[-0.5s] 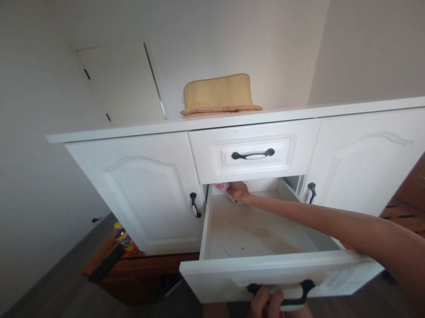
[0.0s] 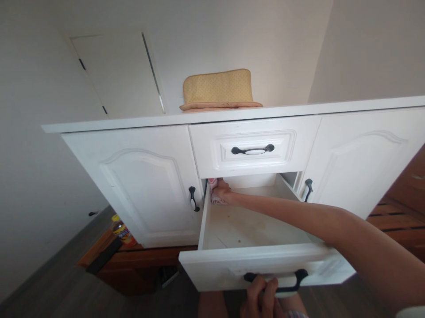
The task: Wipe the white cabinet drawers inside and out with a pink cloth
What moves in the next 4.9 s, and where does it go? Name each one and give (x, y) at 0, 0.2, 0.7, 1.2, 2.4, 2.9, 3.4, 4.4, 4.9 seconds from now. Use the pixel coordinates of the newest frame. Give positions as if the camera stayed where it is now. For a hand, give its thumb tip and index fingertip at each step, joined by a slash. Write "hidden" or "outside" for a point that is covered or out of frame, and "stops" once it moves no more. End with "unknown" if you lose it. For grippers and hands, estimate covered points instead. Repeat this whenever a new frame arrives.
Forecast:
pink cloth: (215, 191) (214, 201) (209, 244) (293, 238) hidden hidden (221, 193) (286, 244) (339, 285)
white drawer with black handle: hidden hidden (273, 270) (272, 268) (272, 267) (274, 266) (275, 266) (264, 242) (250, 194)

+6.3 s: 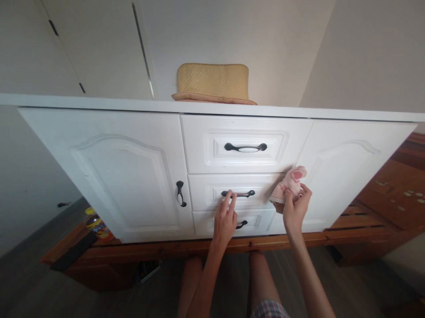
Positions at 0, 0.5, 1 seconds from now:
pink cloth: (288, 186) (263, 175) (193, 176)
left hand: (230, 211)/(236, 195) (198, 279)/(198, 260) (200, 279)/(195, 261)
right hand: (288, 189)/(299, 184) (260, 182)/(266, 175) (197, 187)/(191, 178)

